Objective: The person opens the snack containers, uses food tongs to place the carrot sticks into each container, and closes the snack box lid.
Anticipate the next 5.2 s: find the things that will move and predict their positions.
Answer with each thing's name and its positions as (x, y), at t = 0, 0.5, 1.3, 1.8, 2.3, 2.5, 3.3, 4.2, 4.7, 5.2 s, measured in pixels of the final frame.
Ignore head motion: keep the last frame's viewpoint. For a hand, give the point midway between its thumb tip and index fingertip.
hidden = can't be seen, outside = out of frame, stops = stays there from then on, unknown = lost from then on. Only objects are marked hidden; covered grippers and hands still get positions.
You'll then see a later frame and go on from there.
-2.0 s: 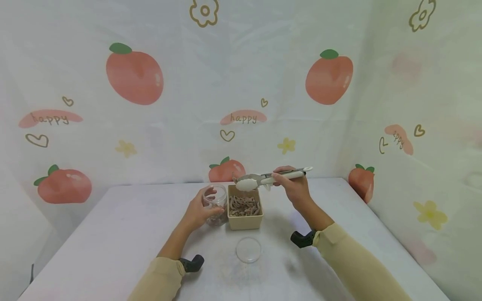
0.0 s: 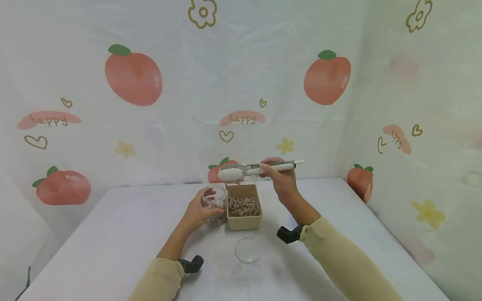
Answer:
white and steel food tongs: (256, 170) (240, 170) (239, 180) (240, 183) (249, 179) (255, 180) (258, 182) (251, 176) (265, 181) (266, 186)
bunch of brownish carrot sticks: (226, 176) (209, 178) (210, 188) hidden hidden hidden hidden hidden hidden hidden
right hand: (259, 165) (243, 165) (241, 176) (241, 179) (251, 175) (257, 177) (259, 179) (254, 173) (266, 178) (265, 183)

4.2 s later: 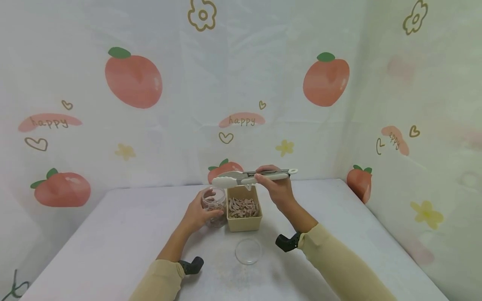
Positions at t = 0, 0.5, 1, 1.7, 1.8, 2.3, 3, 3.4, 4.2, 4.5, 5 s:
white and steel food tongs: (251, 177) (264, 182) (265, 187) (263, 190) (263, 190) (260, 192) (259, 193) (258, 195) (257, 194) (259, 193) (262, 190)
right hand: (253, 175) (265, 179) (264, 184) (260, 188) (260, 189) (258, 190) (255, 192) (255, 193) (254, 193) (256, 192) (260, 188)

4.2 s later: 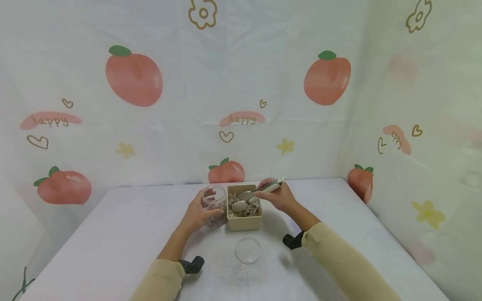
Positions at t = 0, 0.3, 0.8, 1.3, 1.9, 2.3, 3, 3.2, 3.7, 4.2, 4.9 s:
white and steel food tongs: (258, 193) (259, 192) (262, 189) (266, 187) (268, 189) (266, 193) (267, 186) (267, 183) (259, 178) (247, 182) (251, 179)
bunch of brownish carrot sticks: hidden hidden hidden hidden hidden (240, 199) (235, 189) (235, 186) (225, 183) (214, 190) hidden
right hand: (254, 193) (257, 192) (261, 188) (266, 185) (268, 186) (265, 191) (268, 183) (268, 180) (260, 174) (247, 178) (253, 176)

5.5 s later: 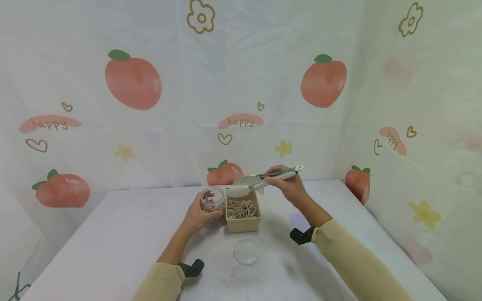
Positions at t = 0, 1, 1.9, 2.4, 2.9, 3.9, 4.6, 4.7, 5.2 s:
white and steel food tongs: (263, 181) (263, 192) (259, 193) (259, 193) (262, 189) (263, 174) (243, 175) (242, 177) (239, 182)
bunch of brownish carrot sticks: hidden hidden hidden (236, 202) (237, 197) (232, 180) (212, 184) (210, 186) (210, 194)
right hand: (264, 177) (260, 192) (256, 190) (258, 190) (263, 185) (263, 170) (243, 171) (241, 173) (240, 177)

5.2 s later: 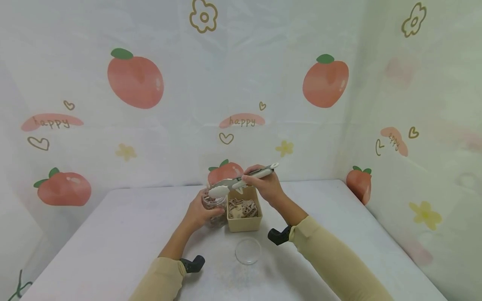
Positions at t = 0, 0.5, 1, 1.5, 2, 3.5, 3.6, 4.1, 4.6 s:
white and steel food tongs: (241, 181) (245, 179) (261, 176) (267, 183) (267, 186) (260, 190) stops
right hand: (242, 176) (247, 173) (262, 172) (266, 179) (265, 180) (258, 185) stops

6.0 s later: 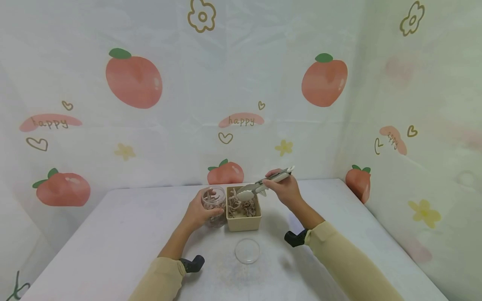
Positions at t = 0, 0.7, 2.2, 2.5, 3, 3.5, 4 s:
white and steel food tongs: (264, 184) (262, 187) (258, 192) (258, 192) (261, 187) (263, 181) (257, 172)
bunch of brownish carrot sticks: hidden hidden hidden (236, 201) (237, 195) (237, 186) (228, 179)
right hand: (263, 180) (260, 183) (256, 187) (257, 188) (260, 183) (265, 175) (259, 166)

